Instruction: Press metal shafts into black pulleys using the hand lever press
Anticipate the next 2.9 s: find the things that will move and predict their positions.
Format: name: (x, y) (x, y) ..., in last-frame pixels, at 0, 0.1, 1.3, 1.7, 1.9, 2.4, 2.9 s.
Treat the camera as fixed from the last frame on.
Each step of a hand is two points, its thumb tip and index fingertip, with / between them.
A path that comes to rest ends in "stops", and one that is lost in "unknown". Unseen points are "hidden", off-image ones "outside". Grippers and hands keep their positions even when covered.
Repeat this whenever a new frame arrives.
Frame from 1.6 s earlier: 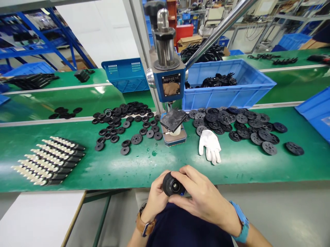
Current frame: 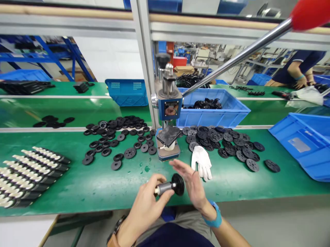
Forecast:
shaft with black pulley assembly: (170, 186) (164, 175) (166, 130) (166, 129) (166, 130) (166, 131) (161, 144)
press lever with red knob: (247, 52) (247, 52) hidden hidden (223, 116) (213, 131) (244, 102)
left hand: (168, 187)/(167, 182) (164, 174)/(161, 171) (169, 128)/(168, 129) (169, 128)/(169, 129) (169, 129)/(169, 130) (168, 130)/(169, 130) (158, 140)/(160, 139)
right hand: (197, 169)/(176, 161) (202, 163)/(184, 151) unknown

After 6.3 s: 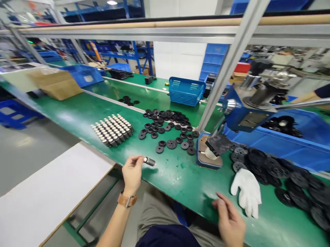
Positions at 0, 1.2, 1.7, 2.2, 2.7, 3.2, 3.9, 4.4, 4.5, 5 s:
dark shaft with white tip: (148, 161) (191, 179) (192, 180) (190, 179) (201, 201) (204, 207) (202, 205) (202, 203) (202, 201) (204, 205)
left hand: (142, 157)/(141, 158) (198, 180)/(194, 179) (199, 182)/(195, 180) (196, 184)/(194, 179) (201, 206)/(200, 199) (205, 211)/(201, 210) (204, 210)/(200, 207) (206, 207)/(200, 202) (208, 205)/(201, 202) (206, 193)/(209, 206)

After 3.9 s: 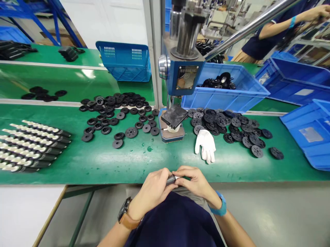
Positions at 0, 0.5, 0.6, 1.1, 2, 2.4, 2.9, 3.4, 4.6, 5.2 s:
dark shaft with white tip: (172, 180) (172, 177) (171, 176) (173, 179) (176, 177) (175, 177) (174, 173) (168, 169) (170, 177) (169, 177)
large black pulley disc: hidden hidden hidden hidden hidden hidden hidden (198, 124) (179, 175) (178, 176)
left hand: (175, 182)/(171, 182) (176, 179)/(170, 177) (176, 177)/(171, 177) (172, 169)/(178, 176) (178, 170)/(178, 179) (179, 180)/(178, 172) (178, 175)/(176, 168) (172, 171)/(170, 165) (174, 179)/(173, 176) (169, 180)/(172, 174)
right hand: (175, 181)/(171, 176) (177, 177)/(173, 173) (177, 176)/(174, 174) (177, 177)/(175, 176) (181, 174)/(177, 169) (182, 177)/(179, 171) (191, 145)/(187, 144) (193, 127)/(197, 121) (184, 185)/(176, 162) (178, 192)/(174, 164)

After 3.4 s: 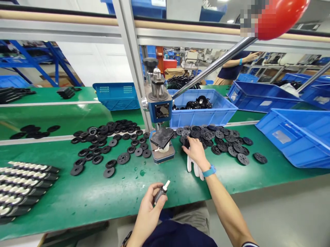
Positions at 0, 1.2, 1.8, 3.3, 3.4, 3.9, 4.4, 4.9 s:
dark shaft with white tip: (161, 192) (164, 201) (163, 201) hidden (128, 204) (131, 206) (148, 199) (148, 198)
large black pulley disc: (186, 142) (171, 196) (171, 197) hidden (130, 198) (133, 199) (149, 193) (149, 193)
small black pulley cap: (147, 154) (147, 154) (147, 154) (147, 154) (147, 154) (145, 159) (170, 180) (170, 181)
left hand: (165, 194)/(163, 187) (167, 202)/(167, 199) (163, 205)/(166, 197) unknown
right hand: (182, 145)/(185, 139) (176, 206)/(168, 183) (173, 216)/(166, 185) (143, 173)/(143, 165) (140, 164)/(142, 157) (142, 164)/(143, 161) (172, 181)/(168, 172) (168, 187)/(168, 173)

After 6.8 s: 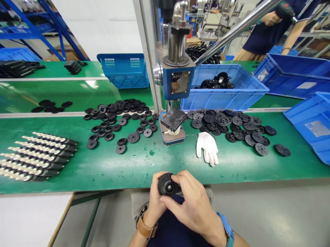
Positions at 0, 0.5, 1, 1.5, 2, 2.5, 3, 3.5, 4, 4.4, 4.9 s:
dark shaft with white tip: hidden hidden hidden hidden (166, 184) (165, 186) (167, 186) (169, 185) (179, 188) (178, 189) (175, 177)
large black pulley disc: (167, 184) (166, 185) (166, 186) (167, 186) (173, 180) (172, 182) (169, 189) (179, 183) (185, 187) (184, 188) (186, 176)
small black pulley cap: (170, 187) (170, 188) (170, 188) (171, 188) (179, 178) (177, 181) (173, 191) (186, 183) (189, 188) (189, 188) (192, 175)
left hand: (173, 186)/(167, 178) (173, 183)/(171, 183) (174, 185)/(172, 184) (174, 186)/(172, 182) (170, 186)/(171, 180) (176, 188)/(174, 179) (175, 191)/(172, 184) (176, 187)/(177, 182) (179, 190)/(183, 184) (179, 190)/(183, 185) (178, 178)/(180, 173)
right hand: (165, 194)/(171, 182) (165, 195)/(170, 183) (165, 196)/(171, 183) (166, 197)/(170, 182) (178, 182)/(178, 176) (175, 191)/(177, 178) (162, 207)/(173, 185) (197, 179)/(178, 165) (195, 174)/(176, 168) (191, 177)/(174, 169) (204, 164)/(184, 153)

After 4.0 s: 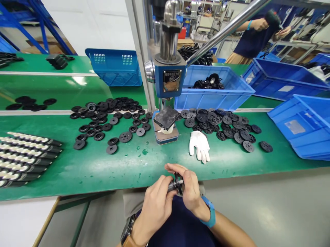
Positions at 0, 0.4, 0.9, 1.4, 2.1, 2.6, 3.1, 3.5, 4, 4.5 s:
press lever with red knob: (224, 31) (224, 31) (224, 31) (224, 31) (256, 13) (251, 35) (236, 92) (225, 112) (221, 106) (239, 31)
dark shaft with white tip: (171, 186) (171, 187) (168, 175) (158, 109) (164, 108) (166, 109) (166, 110) (166, 111) (166, 109) (160, 151)
large black pulley disc: (178, 185) (177, 185) (179, 174) (164, 118) (165, 117) (167, 119) (166, 120) (168, 120) (167, 118) (160, 149)
small black pulley cap: (181, 185) (181, 185) (184, 172) hidden hidden hidden hidden hidden hidden (161, 148)
left hand: (172, 187)/(176, 182) (171, 188)/(175, 183) (171, 176)/(173, 171) (163, 112)/(162, 106) (168, 110)/(170, 108) (170, 110)/(172, 108) (170, 111)/(172, 109) (170, 112)/(172, 110) (170, 112)/(171, 109) (156, 146)/(158, 139)
right hand: (187, 171)/(168, 167) (184, 174)/(167, 168) (195, 161)/(177, 151) (214, 146)/(197, 134) unknown

